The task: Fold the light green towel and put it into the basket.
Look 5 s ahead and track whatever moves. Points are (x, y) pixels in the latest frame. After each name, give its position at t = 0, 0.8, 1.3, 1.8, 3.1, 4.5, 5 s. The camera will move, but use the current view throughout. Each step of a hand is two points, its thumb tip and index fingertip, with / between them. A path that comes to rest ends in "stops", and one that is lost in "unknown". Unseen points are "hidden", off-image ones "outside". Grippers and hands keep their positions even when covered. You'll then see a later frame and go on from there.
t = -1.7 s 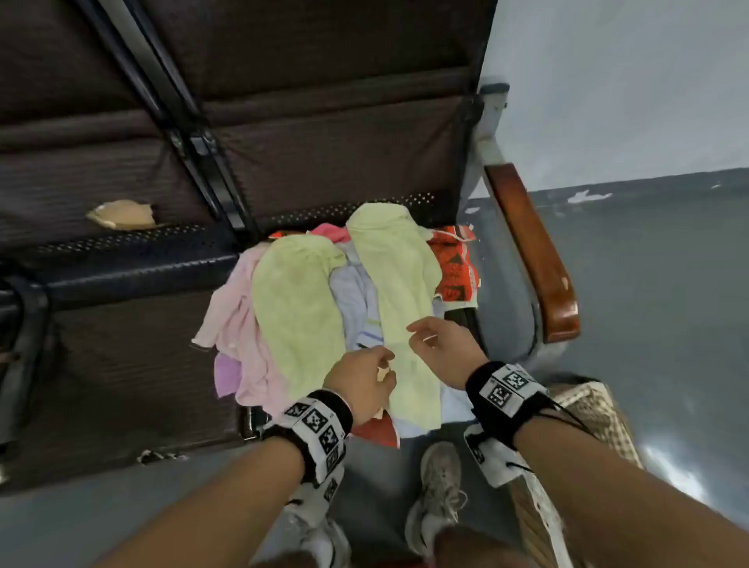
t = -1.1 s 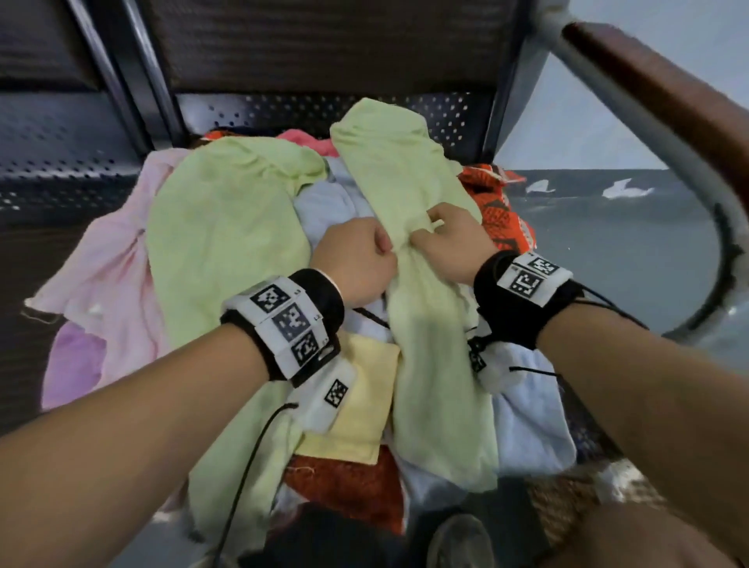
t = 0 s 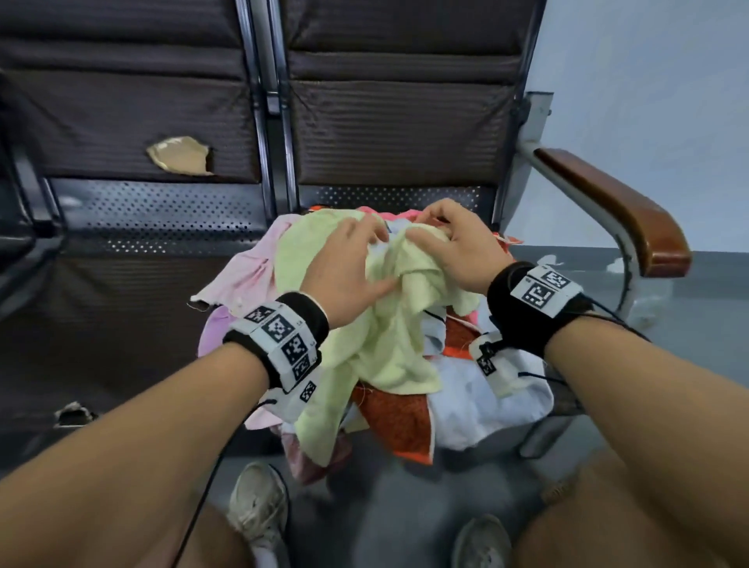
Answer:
light green towel: (404, 307) (399, 305) (391, 304) (387, 295) (369, 301) (401, 279) (409, 213)
left hand: (401, 276)/(385, 244) (405, 242)/(388, 244) (353, 224)/(362, 241) (325, 213)/(341, 200) (277, 217)/(283, 207) (295, 196)/(292, 195) (279, 39)/(279, 62)
right hand: (412, 227)/(418, 226) (425, 251)/(419, 256) (423, 264)/(433, 270) (438, 270)/(424, 249) (415, 286)/(446, 297) (503, 210)/(512, 198) (549, 80)/(575, 118)

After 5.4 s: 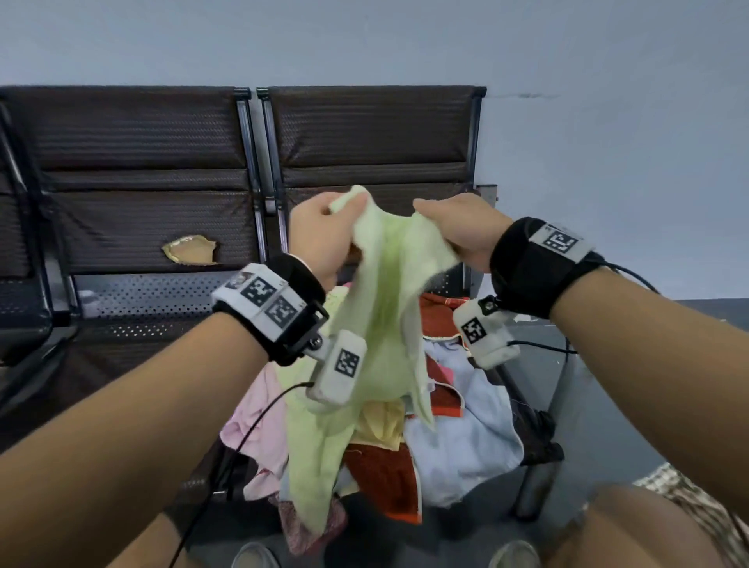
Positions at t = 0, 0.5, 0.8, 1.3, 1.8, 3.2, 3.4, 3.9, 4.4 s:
light green towel: (390, 293) (408, 325) (424, 334) (426, 205) (403, 370) (402, 361) (403, 364) (399, 362) (492, 346)
left hand: (365, 197)/(367, 207) (373, 262)/(378, 230) (397, 252)/(399, 250) (392, 157)/(394, 153) (370, 370)/(365, 383) (369, 354)/(362, 360) (368, 338)/(351, 355) (380, 341)/(367, 355) (483, 333)/(469, 312)
right hand: (414, 205)/(411, 227) (424, 255)/(399, 255) (435, 274)/(434, 274) (468, 180)/(464, 187) (447, 377)/(445, 385) (441, 373)/(445, 381) (430, 358)/(438, 367) (423, 364)/(426, 335) (488, 331)/(482, 320)

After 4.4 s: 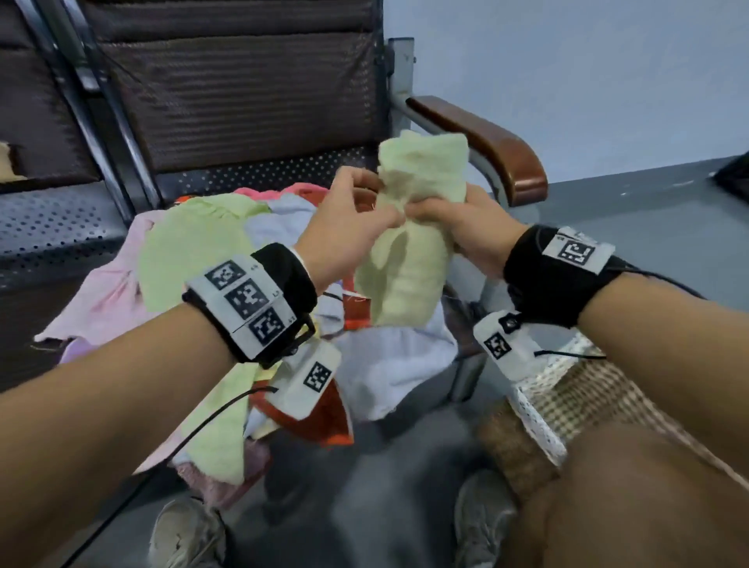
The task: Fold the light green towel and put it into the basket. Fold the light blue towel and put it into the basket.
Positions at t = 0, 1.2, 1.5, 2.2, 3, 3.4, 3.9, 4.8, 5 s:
light green towel: (414, 231) (550, 411) (566, 433) (555, 409) (555, 409) (555, 409) (555, 409) hidden hidden
light blue striped towel: (284, 227) (284, 227) (284, 227) (284, 227) (273, 244) (299, 278) (328, 280) (310, 274) (301, 268)

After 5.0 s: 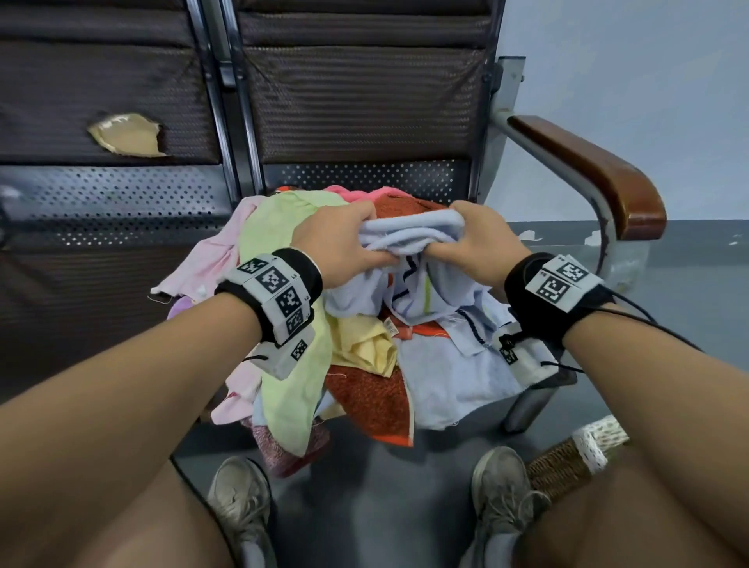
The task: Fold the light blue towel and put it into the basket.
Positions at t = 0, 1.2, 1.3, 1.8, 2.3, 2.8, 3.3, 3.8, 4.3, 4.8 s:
light blue striped towel: (412, 269) (406, 263) (406, 257) (398, 246) (406, 285) (388, 232) (395, 190) (406, 151) (410, 177) (426, 205)
left hand: (404, 258)/(366, 236) (406, 157)/(396, 167) (382, 145)/(366, 156) (297, 173)/(301, 156) (380, 219)/(373, 217) (255, 128)/(282, 123) (250, 86)/(278, 83) (258, 11)/(273, 18) (303, 2)/(292, 53) (430, 62)/(456, 87)
right hand: (426, 244)/(450, 241) (420, 204)/(425, 224) (428, 180)/(440, 198) (433, 189)/(443, 206) (408, 236)/(422, 251) (483, 211)/(486, 228) (491, 133)/(510, 127) (567, 55)/(544, 74) (516, 50)/(524, 96) (469, 88)/(460, 96)

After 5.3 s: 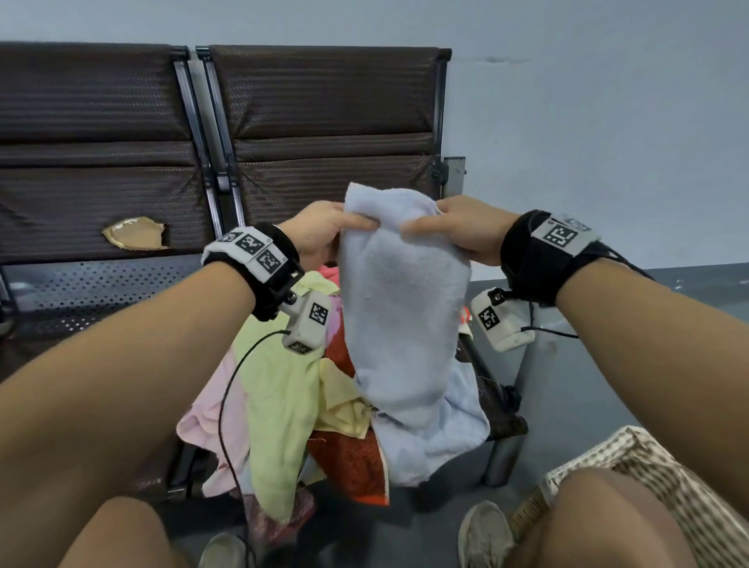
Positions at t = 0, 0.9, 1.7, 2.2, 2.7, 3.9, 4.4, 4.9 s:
light blue striped towel: (401, 299) (384, 343) (381, 348) (380, 341) (383, 359) (658, 468) outside outside
left hand: (375, 229)/(381, 223) (341, 355)/(343, 357) (345, 304)/(346, 304) (346, 359)/(350, 348) (347, 324)/(327, 356) (658, 434)/(650, 442) (646, 546)/(627, 544) (643, 553)/(643, 549)
right hand: (402, 234)/(402, 236) (425, 358)/(416, 364) (415, 331)/(424, 339) (408, 380)/(407, 376) (409, 342)/(424, 356) (665, 463)/(648, 449) outside outside

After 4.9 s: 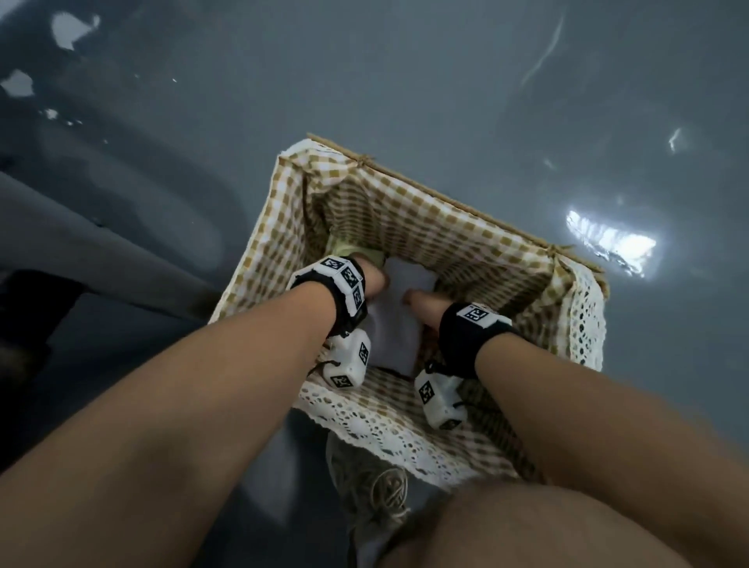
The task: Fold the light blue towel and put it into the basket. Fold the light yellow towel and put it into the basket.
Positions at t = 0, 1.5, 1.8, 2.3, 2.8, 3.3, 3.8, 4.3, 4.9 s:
left hand: (384, 276)/(379, 278) outside unknown

